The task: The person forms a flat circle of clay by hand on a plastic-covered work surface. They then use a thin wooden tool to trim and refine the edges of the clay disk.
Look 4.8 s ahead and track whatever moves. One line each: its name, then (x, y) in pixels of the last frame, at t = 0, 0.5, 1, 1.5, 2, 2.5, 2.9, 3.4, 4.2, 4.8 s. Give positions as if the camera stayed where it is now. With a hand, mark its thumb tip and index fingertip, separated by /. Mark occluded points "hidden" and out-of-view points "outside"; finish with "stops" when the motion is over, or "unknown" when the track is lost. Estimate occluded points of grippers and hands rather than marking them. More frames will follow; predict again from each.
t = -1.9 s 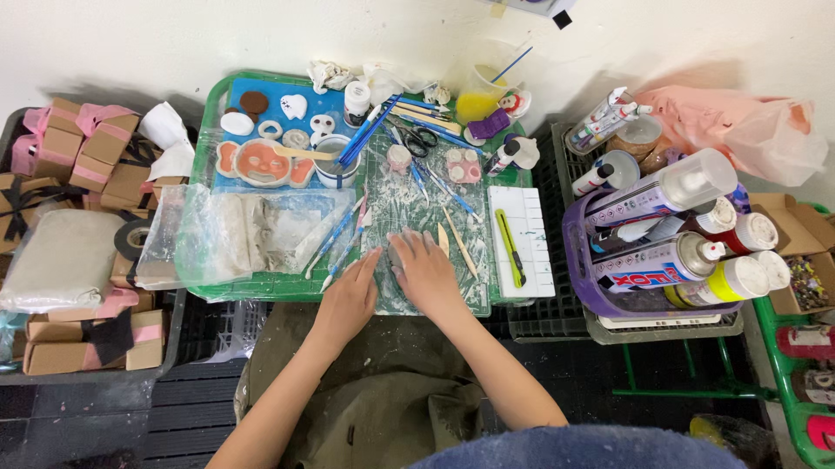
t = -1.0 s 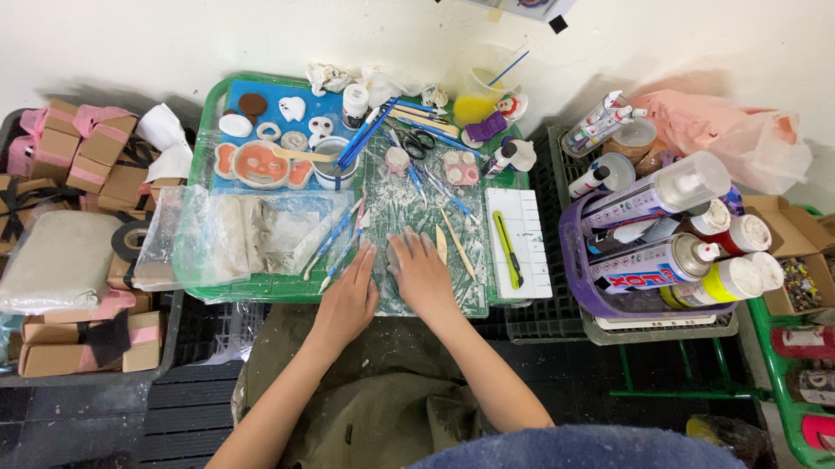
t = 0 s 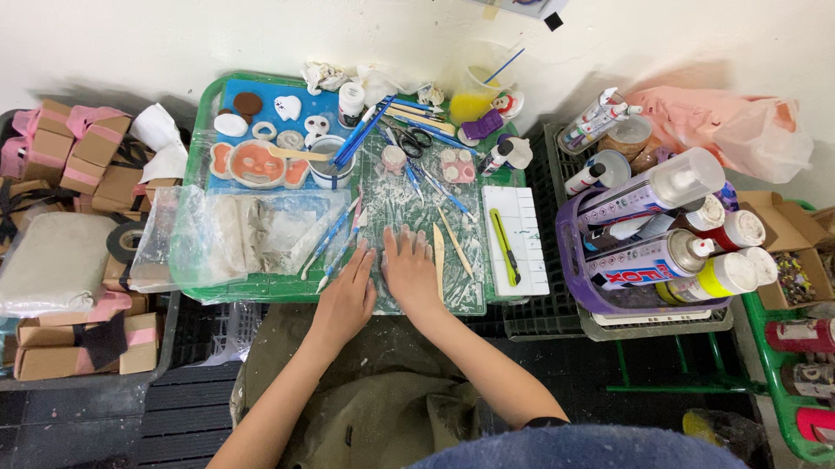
gray clay disk: (395, 257) (399, 257) (408, 247) (433, 238) (401, 253) stops
left hand: (370, 283)/(370, 252) (370, 282)/(370, 252) (372, 285)/(370, 252) (374, 285)/(370, 254) (382, 267)/(385, 237) (392, 274)/(389, 258) (393, 272)/(388, 257) (412, 278)/(397, 236) (400, 278)/(387, 243) (389, 290)/(379, 258)
right hand: (388, 262)/(391, 230) (399, 251)/(406, 228) (405, 254)/(414, 234) (431, 238)/(436, 219) (408, 267)/(396, 248) (413, 273)/(418, 244) (410, 275)/(412, 244) (455, 262)/(461, 247) (434, 266)/(427, 250) (468, 263)/(472, 249)

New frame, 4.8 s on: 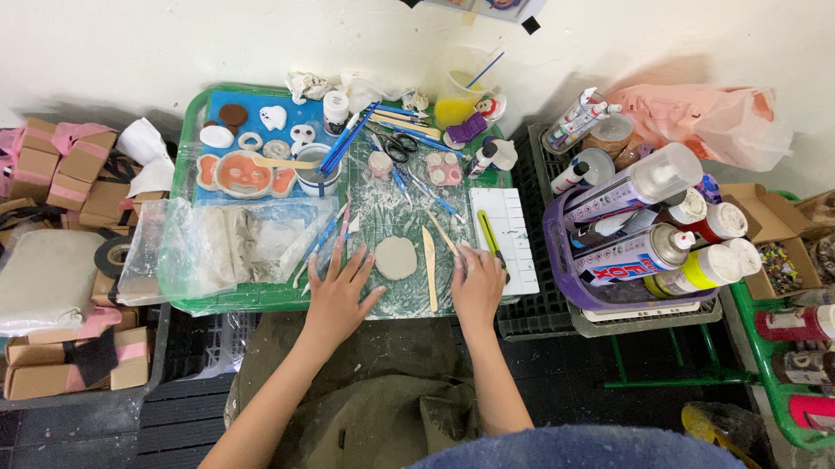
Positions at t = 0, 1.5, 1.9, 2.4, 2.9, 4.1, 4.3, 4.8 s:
thin round wooden stick tool: (446, 240) (408, 256) (407, 259) (417, 266) (416, 271) (416, 263) (407, 252) (405, 241)
left hand: (381, 291)/(369, 259) (409, 300)/(386, 252) (408, 304)/(386, 261) (400, 305)/(387, 269) (409, 332)/(385, 270) (417, 314)/(389, 257) (412, 275)/(389, 232) (402, 232)/(383, 196)
right hand: (458, 260)/(461, 247) (414, 277)/(429, 245) (414, 281)/(429, 243) (406, 294)/(411, 264) (412, 310)/(412, 274) (406, 300)/(414, 259) (398, 264)/(407, 227) (404, 210)/(409, 178)

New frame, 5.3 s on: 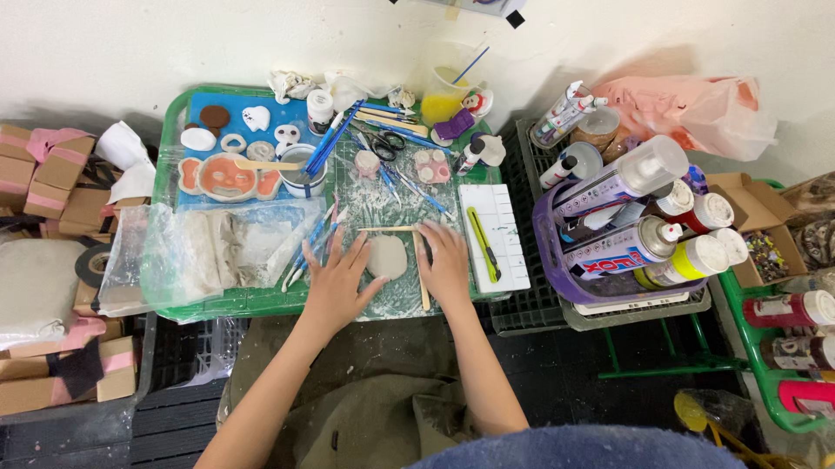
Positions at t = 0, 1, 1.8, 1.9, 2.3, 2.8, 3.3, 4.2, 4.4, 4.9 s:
thin round wooden stick tool: (393, 228) (409, 215) stops
left hand: (383, 279)/(366, 246) (406, 281)/(380, 225) (395, 281)/(370, 225) (393, 285)/(382, 245) (393, 307)/(387, 267) (389, 308)/(372, 264) (393, 303)/(377, 256) (391, 288)/(367, 239) (363, 294)/(349, 256) (379, 303)/(373, 269)

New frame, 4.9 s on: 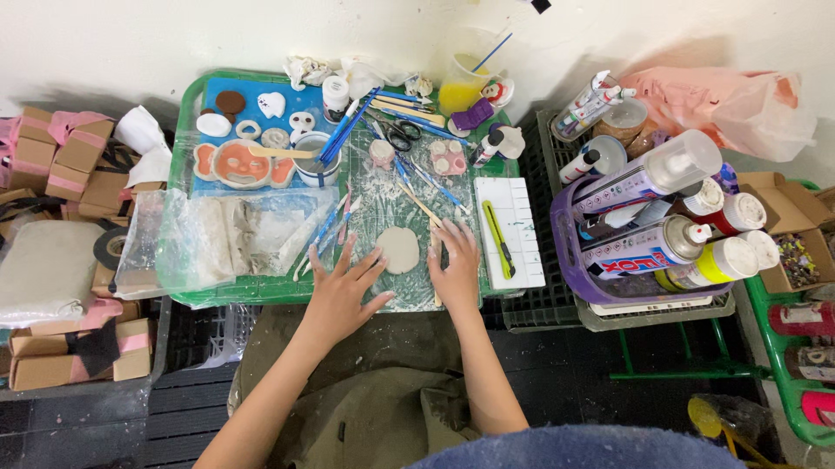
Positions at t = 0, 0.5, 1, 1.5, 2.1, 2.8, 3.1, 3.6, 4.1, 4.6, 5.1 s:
thin round wooden stick tool: (421, 207) (421, 207) (421, 207) (421, 207) (421, 207) (421, 207) (421, 207) (422, 205) (427, 224) (428, 228) (434, 226)
left hand: (389, 296)/(384, 262) (427, 283)/(411, 236) (437, 276)/(409, 226) (451, 288)/(418, 228) (424, 209)/(412, 170) (418, 216)/(417, 183) (317, 190)/(349, 165) (382, 289)/(383, 269) (394, 301)/(388, 278) (405, 287)/(373, 225) (401, 273)/(392, 241)
right hand: (432, 251)/(435, 230) (432, 250)/(435, 231) (433, 250)/(437, 230) (434, 249)/(438, 229) (438, 246)/(438, 227) (438, 245)/(440, 227) (439, 245)/(441, 225) (438, 228)/(440, 212) (441, 242)/(442, 230) stops

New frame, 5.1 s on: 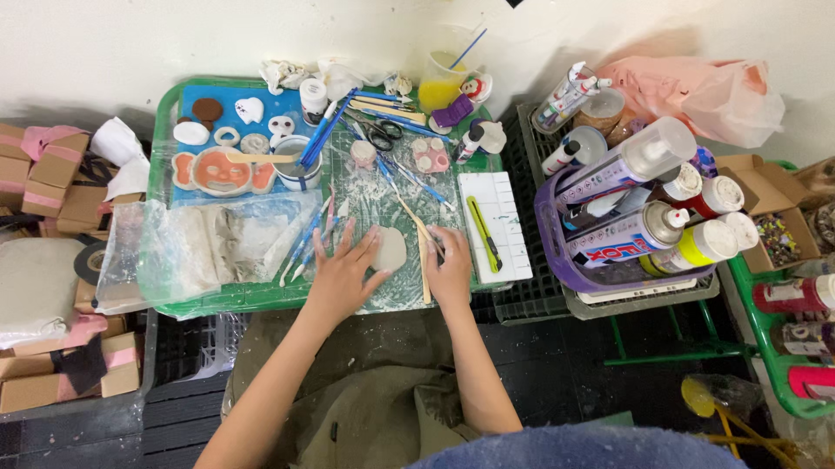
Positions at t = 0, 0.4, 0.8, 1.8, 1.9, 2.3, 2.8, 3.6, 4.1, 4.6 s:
thin round wooden stick tool: (419, 224) (422, 226) (419, 224) (422, 223) (422, 221) (420, 223) (417, 222) (421, 222) (426, 225) (381, 269)
left hand: (387, 273)/(376, 241) (383, 260)/(377, 234) (364, 260)/(361, 227) (369, 263)/(377, 247) (390, 248)/(387, 216) (428, 279)/(403, 231) (425, 272)/(400, 226) (403, 291)/(377, 242) (387, 290)/(363, 243) (351, 280)/(351, 273)
right hand: (430, 242)/(431, 228) (426, 246)/(428, 233) (430, 245)/(430, 231) (432, 244)/(430, 232) (431, 244)/(429, 232) (430, 244)/(427, 233) (429, 246)/(427, 233) (431, 244)/(431, 230) (443, 248)/(442, 230) (407, 264)/(403, 253)

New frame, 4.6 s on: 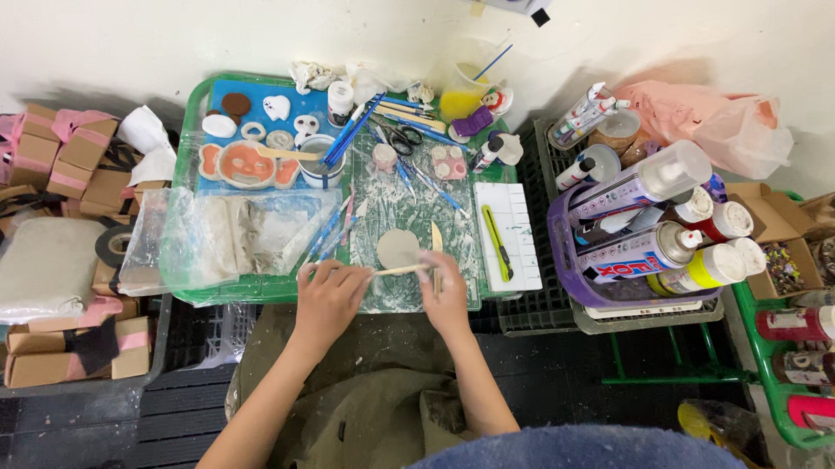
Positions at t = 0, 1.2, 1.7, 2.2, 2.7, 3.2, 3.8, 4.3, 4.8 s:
thin round wooden stick tool: (398, 270) (399, 268) (391, 266) (393, 251) (396, 251) (396, 251) (394, 233) (395, 265) (398, 231)
left hand: (367, 279)/(367, 272) (402, 319)/(389, 273) (398, 316)/(381, 271) (407, 289)/(380, 239) (408, 301)/(383, 242) (410, 297)/(383, 239) (416, 250)/(386, 201) (416, 338)/(389, 270) (425, 255)/(392, 204)
right hand: (420, 267)/(417, 256) (420, 277)/(418, 269) (408, 279)/(408, 267) (394, 268)/(403, 228) (399, 266)/(407, 228) (399, 261)/(406, 224) (404, 225)/(408, 194) (409, 296)/(415, 257) (404, 233)/(415, 200)

